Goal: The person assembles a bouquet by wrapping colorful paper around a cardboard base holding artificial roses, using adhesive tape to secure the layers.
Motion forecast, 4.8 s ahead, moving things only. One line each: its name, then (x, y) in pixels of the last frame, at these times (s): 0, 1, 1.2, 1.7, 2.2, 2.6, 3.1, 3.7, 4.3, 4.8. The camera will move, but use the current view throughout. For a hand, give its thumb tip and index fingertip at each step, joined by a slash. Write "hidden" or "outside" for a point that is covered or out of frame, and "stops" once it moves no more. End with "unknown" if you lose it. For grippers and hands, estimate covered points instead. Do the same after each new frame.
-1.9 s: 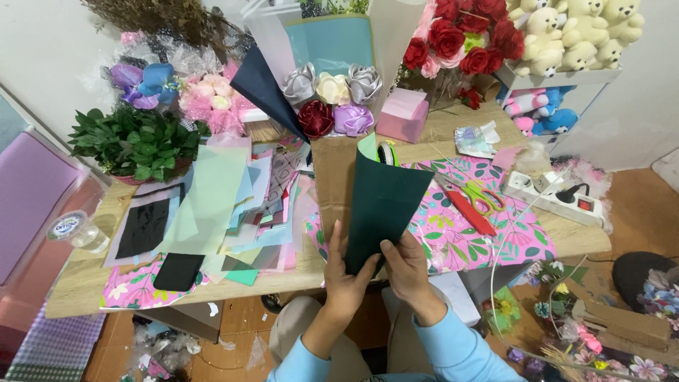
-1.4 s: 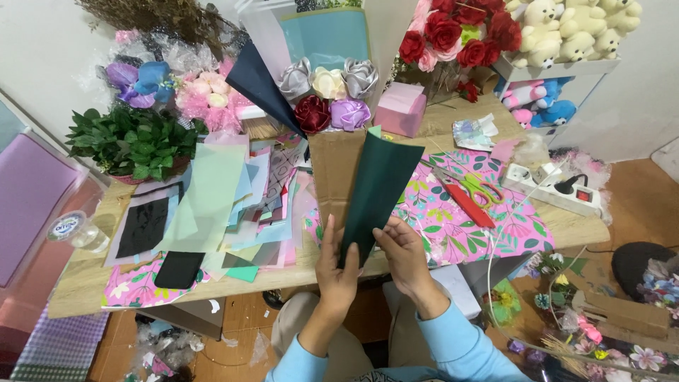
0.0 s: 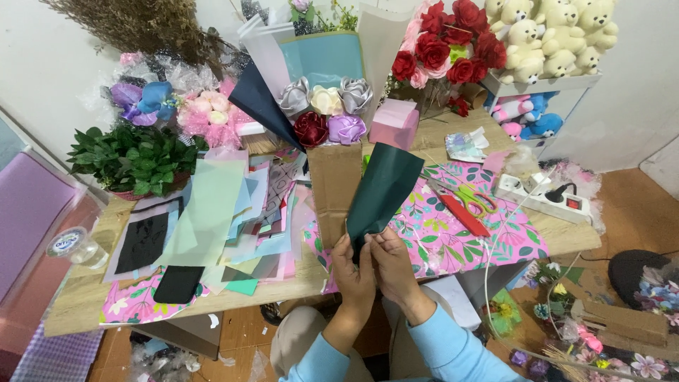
dark green wrapping paper: (382, 189) (390, 196) (382, 218) (384, 196) (392, 190) (409, 187) (423, 185) (427, 108) (418, 107) (401, 123)
left hand: (365, 248)/(351, 238) (362, 242)/(351, 233) (357, 236)/(354, 231) (354, 229)/(349, 228) (355, 234)/(357, 231) (367, 232)/(365, 230) (374, 227)/(364, 213) (350, 197)/(308, 176) (350, 200)/(310, 185) (348, 198)/(307, 185)
right hand: (364, 235)/(360, 230) (374, 241)/(385, 238) (374, 244)/(387, 241) (371, 241)/(370, 241) (373, 232)/(368, 225) (370, 226)/(369, 223) (379, 225)/(384, 220) (376, 141)/(381, 134) (378, 136)/(385, 130) (358, 141)/(366, 129)

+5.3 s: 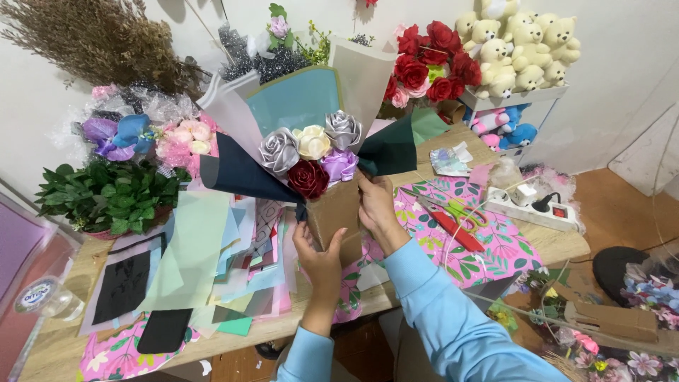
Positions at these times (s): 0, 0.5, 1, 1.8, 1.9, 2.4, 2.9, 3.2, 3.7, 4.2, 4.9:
dark green wrapping paper: (393, 147) (398, 131) (410, 131) (413, 154) (409, 151) (407, 136) (406, 141) (401, 147) (388, 139) (404, 142) (388, 127)
satin rose bouquet on cardboard base: (328, 184) (327, 187) (323, 188) (320, 188) (319, 187) (320, 181) (316, 183) (316, 183) (316, 183) (316, 183) (311, 179)
left hand: (347, 231)/(303, 222) (347, 233)/(303, 224) (344, 234)/(301, 223) (340, 236)/(299, 222) (339, 235)/(297, 221) (341, 236)/(300, 217) (353, 227)/(335, 211) (354, 224)/(361, 224) (353, 216)/(342, 210) (366, 212)/(365, 210) (358, 206)/(281, 192)
right hand: (350, 169)/(356, 159) (350, 170)/(351, 163) (359, 173)/(359, 167) (356, 179)/(355, 171) (359, 177)/(361, 167) (372, 179)/(372, 179) (375, 197)/(372, 185) (374, 210)/(370, 193) (363, 200)/(358, 192) (370, 200)/(368, 196) (351, 176)/(353, 174)

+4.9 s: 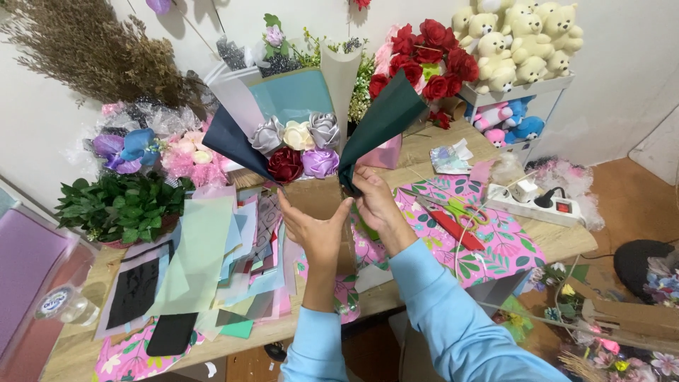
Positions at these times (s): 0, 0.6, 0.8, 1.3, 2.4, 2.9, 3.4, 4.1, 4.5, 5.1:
dark green wrapping paper: (382, 122) (384, 124) (386, 127) (386, 134) (352, 108) (340, 195) (336, 231) (313, 234) (317, 230) (316, 226)
satin rose bouquet on cardboard base: (307, 176) (307, 184) (308, 185) (309, 187) (306, 213) (349, 260) (370, 255) stops
left hand: (353, 201)/(279, 190) (355, 195)/(283, 199) (356, 196)/(285, 200) (352, 199)/(285, 202) (354, 247)/(299, 243) (408, 307)/(356, 274) (401, 265)/(404, 263) (382, 255)/(372, 257) stops
right hand: (348, 173)/(350, 171) (345, 177)/(350, 176) (346, 178)/(347, 177) (350, 184)/(347, 182) (314, 244)/(338, 174) (373, 272)/(362, 225) (392, 266)/(383, 245) (394, 272)/(384, 243) (379, 204)/(385, 211) (374, 223)/(378, 212)

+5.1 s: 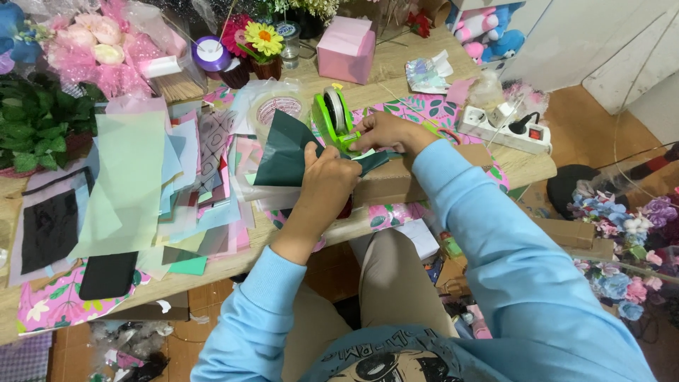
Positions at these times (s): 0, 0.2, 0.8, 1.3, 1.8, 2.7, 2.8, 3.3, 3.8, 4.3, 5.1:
dark green wrapping paper: (284, 153) (284, 153) (284, 152) (281, 151) (284, 150) (285, 149) (286, 150) (286, 158) (285, 160) (285, 162) (291, 167)
right hand: (350, 150)/(353, 136) (351, 153)/(353, 138) (351, 136)/(356, 138) (352, 130)/(366, 133) (352, 127)/(364, 131) (373, 192)/(376, 198) (373, 191)/(373, 197) (376, 170)/(387, 183) (348, 145)/(365, 150) (349, 149)/(363, 149) (368, 173)/(360, 164)

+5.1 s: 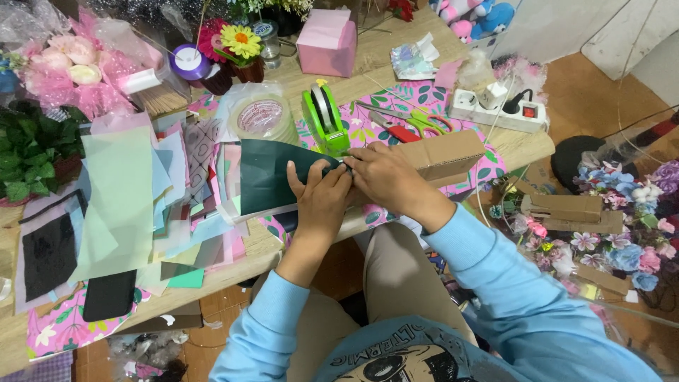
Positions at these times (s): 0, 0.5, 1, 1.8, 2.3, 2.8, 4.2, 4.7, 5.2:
dark green wrapping paper: (276, 174) (277, 175) (273, 162) (277, 156) (299, 221) (292, 214) (295, 205) (295, 189) (276, 244)
satin rose bouquet on cardboard base: (344, 187) (344, 187) (342, 185) (347, 186) (353, 208) (349, 203) (349, 194) (351, 196) (336, 214)
left hand: (352, 183)/(346, 181) (355, 185)/(346, 182) (344, 183)/(342, 175) (353, 197)/(344, 181) (357, 223)/(354, 226) (349, 209)/(352, 212) (339, 202)/(354, 201) (350, 196)/(354, 190) (246, 247)/(207, 249)
right hand: (355, 172)/(347, 163) (343, 155)/(357, 167) (368, 171)/(351, 161) (380, 212)/(358, 196) (365, 233)/(357, 188) (337, 135)/(345, 138) (341, 148)/(356, 149) (353, 147)/(350, 130) (363, 191)/(372, 156)

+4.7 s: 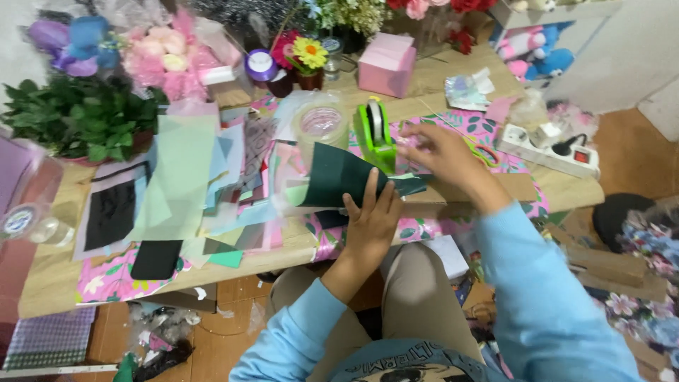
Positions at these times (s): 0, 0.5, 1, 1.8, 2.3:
dark green wrapping paper: (345, 179) (325, 222) stops
satin rose bouquet on cardboard base: (393, 198) (378, 211) (364, 217) (364, 229) (363, 233)
left hand: (391, 198)/(395, 194) (287, 228)/(252, 222) (273, 217)/(276, 222) (293, 224)/(289, 221) (293, 221)/(287, 213)
right hand: (402, 152)/(401, 136) (405, 195)/(421, 163) (399, 161)/(412, 125) (310, 219)/(302, 224) (302, 232)/(297, 230)

